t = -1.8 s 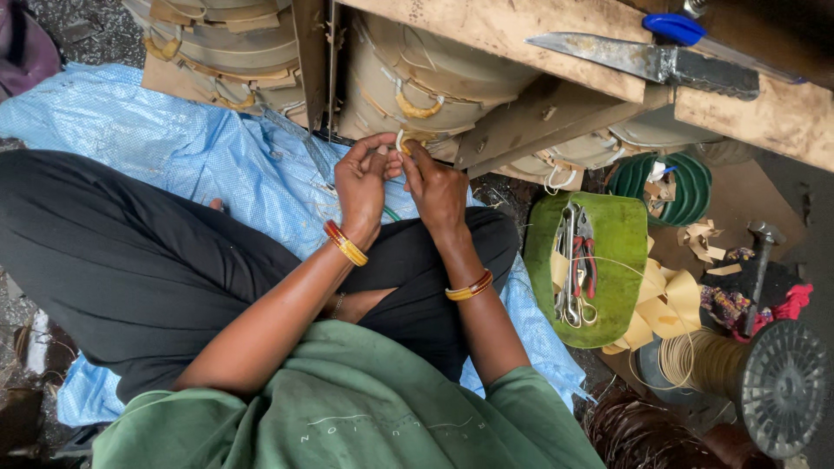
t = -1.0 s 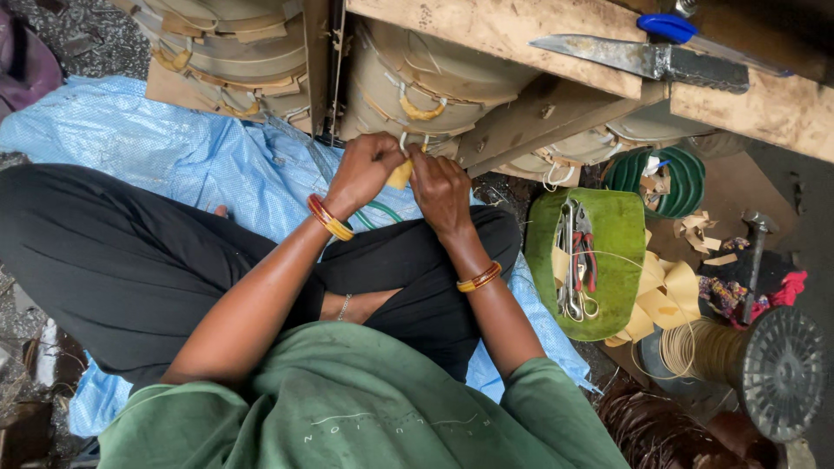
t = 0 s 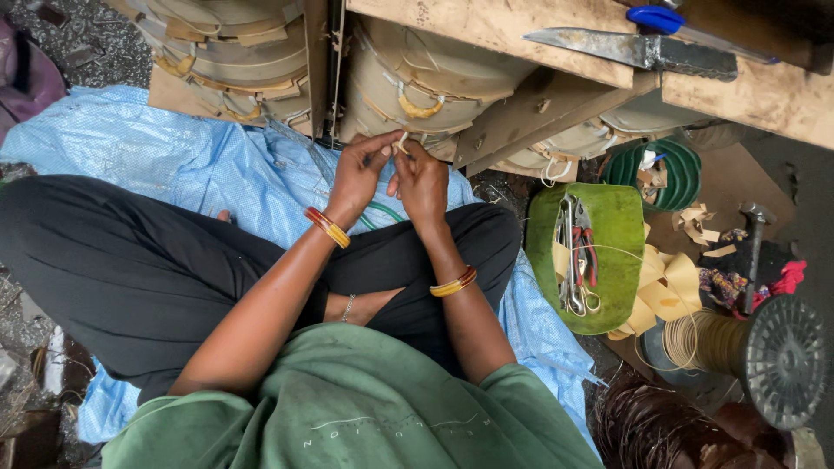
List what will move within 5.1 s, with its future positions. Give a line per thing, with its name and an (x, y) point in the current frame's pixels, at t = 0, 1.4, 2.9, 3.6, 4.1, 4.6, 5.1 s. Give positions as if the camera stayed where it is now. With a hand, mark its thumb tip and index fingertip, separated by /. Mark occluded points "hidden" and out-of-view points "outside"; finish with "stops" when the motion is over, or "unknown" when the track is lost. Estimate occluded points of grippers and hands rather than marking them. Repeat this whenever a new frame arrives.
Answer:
short yellow paper strip: (401, 146) (415, 147) (363, 110) (335, 129) (350, 135) (369, 135) (386, 135)
left hand: (393, 152)/(401, 133) (405, 145)/(404, 141) (336, 96)/(343, 91) (310, 103)/(316, 102) (343, 138)/(351, 134) (331, 132)/(358, 140) (376, 141)/(385, 129)
right hand: (394, 151)/(395, 142) (414, 159)/(429, 151) outside outside (328, 162)/(322, 140) (350, 138)/(356, 135) (377, 133)/(384, 125)

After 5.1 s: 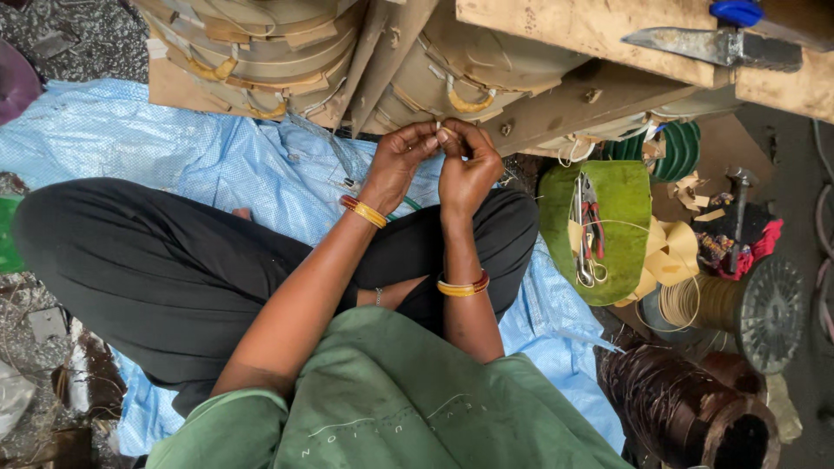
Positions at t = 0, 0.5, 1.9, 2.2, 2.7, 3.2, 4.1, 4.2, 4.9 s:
long yellow paper strip: (575, 236) (575, 236) (575, 236) (575, 236) (625, 262) (587, 258) (526, 247) (525, 248) (512, 242)
left hand: (435, 140)/(441, 127) (443, 137)/(443, 132) (425, 158)/(432, 137) (486, 209)/(500, 193) (616, 266)/(625, 253) (581, 247)/(566, 234) (489, 223)/(497, 221) (487, 227)/(496, 223) (495, 223)/(499, 223)
right hand: (443, 134)/(451, 126) (474, 143)/(479, 131) (434, 183)/(444, 150) (578, 259)/(598, 233) (636, 281)/(662, 263) (627, 271)/(629, 265) (567, 272)/(571, 268) (564, 274)/(567, 267) (548, 255)/(549, 253)

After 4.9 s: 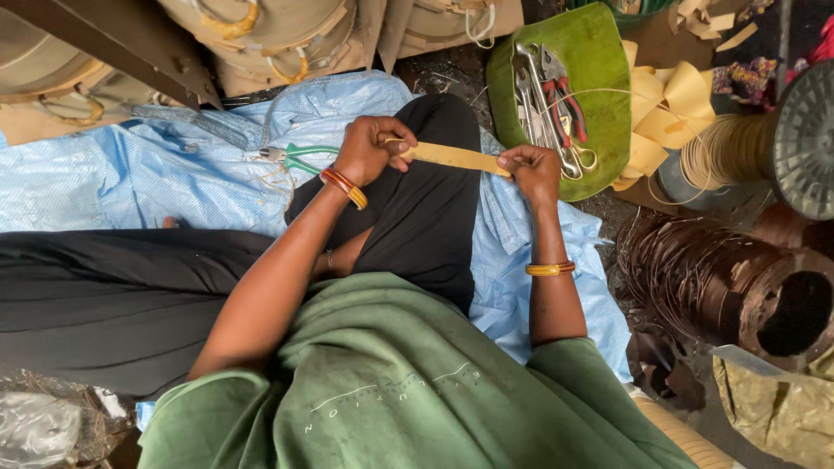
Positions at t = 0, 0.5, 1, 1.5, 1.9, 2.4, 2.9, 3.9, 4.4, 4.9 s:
long yellow paper strip: (451, 156) (271, 160) (275, 152) (247, 190) (224, 205) (326, 193) (446, 101) (468, 8) (481, 11) (543, 68)
left hand: (407, 144)/(412, 142) (221, 216)/(216, 186) (217, 168)/(238, 157) (201, 202)/(212, 192) (131, 176)/(128, 151) (294, 128)/(299, 97) (435, 55)/(429, 15) (449, 9)/outside outside (452, 18)/outside
right hand: (500, 157)/(501, 154) (254, 101)/(228, 22) (1, 301)/outside outside (58, 224)/outside (338, 106)/(313, 99) (465, 47)/(464, 45) (468, 3)/outside (482, 10)/outside (439, 4)/(447, 14)

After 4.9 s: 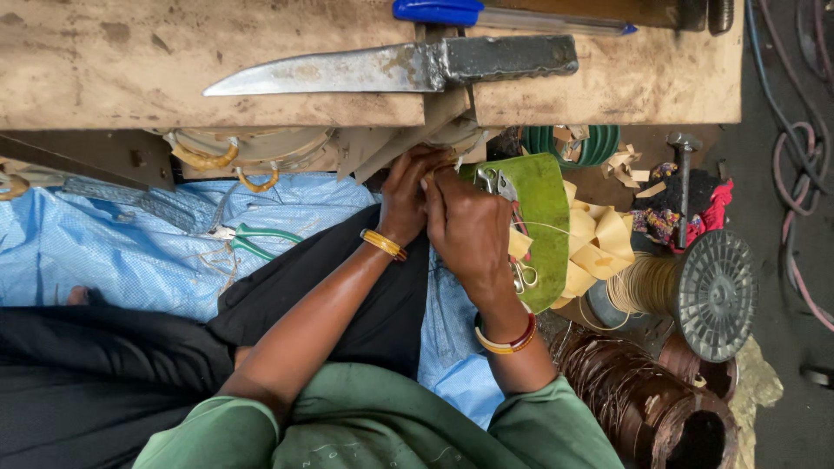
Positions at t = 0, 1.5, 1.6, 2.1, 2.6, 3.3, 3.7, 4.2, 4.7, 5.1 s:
long yellow paper strip: (516, 242) (464, 151) (464, 151) (462, 198) (467, 184) (464, 162) (463, 180) (444, 183) (458, 135) (441, 145)
left hand: (435, 176)/(440, 155) (438, 161)/(445, 151) (437, 161)/(446, 151) (437, 166)/(447, 150) (436, 159)/(443, 142) (440, 167)/(445, 155) (435, 166)/(445, 157) (436, 179)/(439, 165) (440, 154)/(441, 156) (439, 168)/(441, 156)
right hand: (428, 183)/(433, 191) (471, 182)/(487, 177) (467, 183)/(481, 174) (470, 237)/(481, 242) (475, 167)/(481, 153) (476, 181)/(480, 158) (462, 200)/(484, 190) (434, 209)/(449, 229) (452, 161)/(462, 148) (451, 162)/(457, 149)

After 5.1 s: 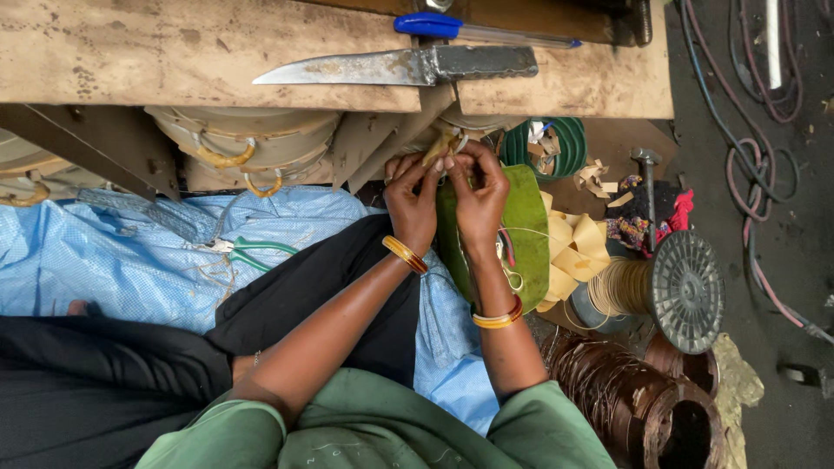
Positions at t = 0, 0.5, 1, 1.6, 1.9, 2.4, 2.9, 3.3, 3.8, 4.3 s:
long yellow paper strip: (440, 146) (432, 139) (471, 185) (415, 172) (435, 139) (446, 160) (468, 179) (437, 177) (447, 151) (452, 162)
right hand: (450, 161)/(455, 149) (448, 166)/(463, 153) (465, 198)/(483, 187) (436, 178)/(432, 188) (449, 150)/(454, 148) (461, 176)/(463, 155) (486, 198)/(489, 211) (449, 159)/(445, 170) (449, 154)/(455, 149) (462, 176)/(468, 154)

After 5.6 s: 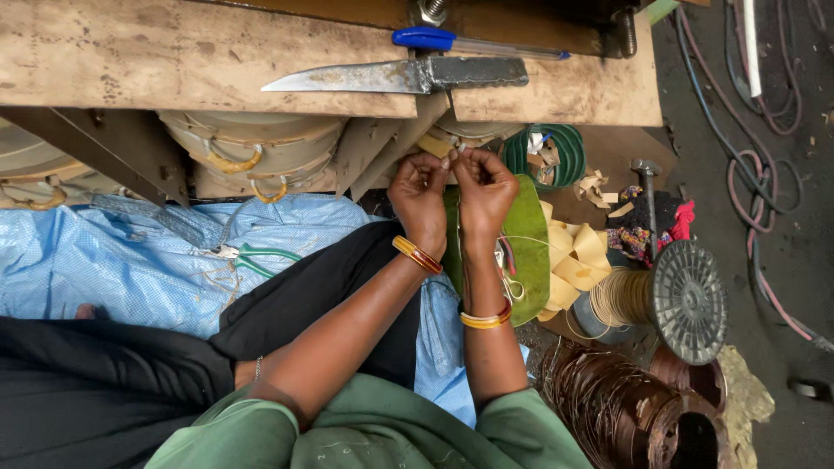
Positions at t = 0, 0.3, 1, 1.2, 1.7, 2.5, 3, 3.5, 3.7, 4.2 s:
long yellow paper strip: (435, 145) (459, 165) (467, 168) (484, 177) (426, 156) (454, 169) (438, 161) (423, 154) (426, 156) (449, 172)
left hand: (446, 160)/(437, 155) (450, 168)/(452, 160) (449, 166)/(451, 159) (449, 170)/(448, 159) (439, 162)/(443, 171) (444, 166)/(448, 159) (436, 181)/(435, 168) (433, 164)/(433, 160) (427, 176)/(419, 165) (443, 173)/(443, 165)
right hand: (456, 156)/(460, 152) (464, 174)/(464, 156) (480, 172)/(479, 163) (491, 186)/(512, 181) (457, 201)/(459, 195) (461, 172)/(458, 166) (426, 183)/(436, 187) (439, 154)/(448, 154) (444, 157)/(452, 164) (457, 180)/(460, 174)

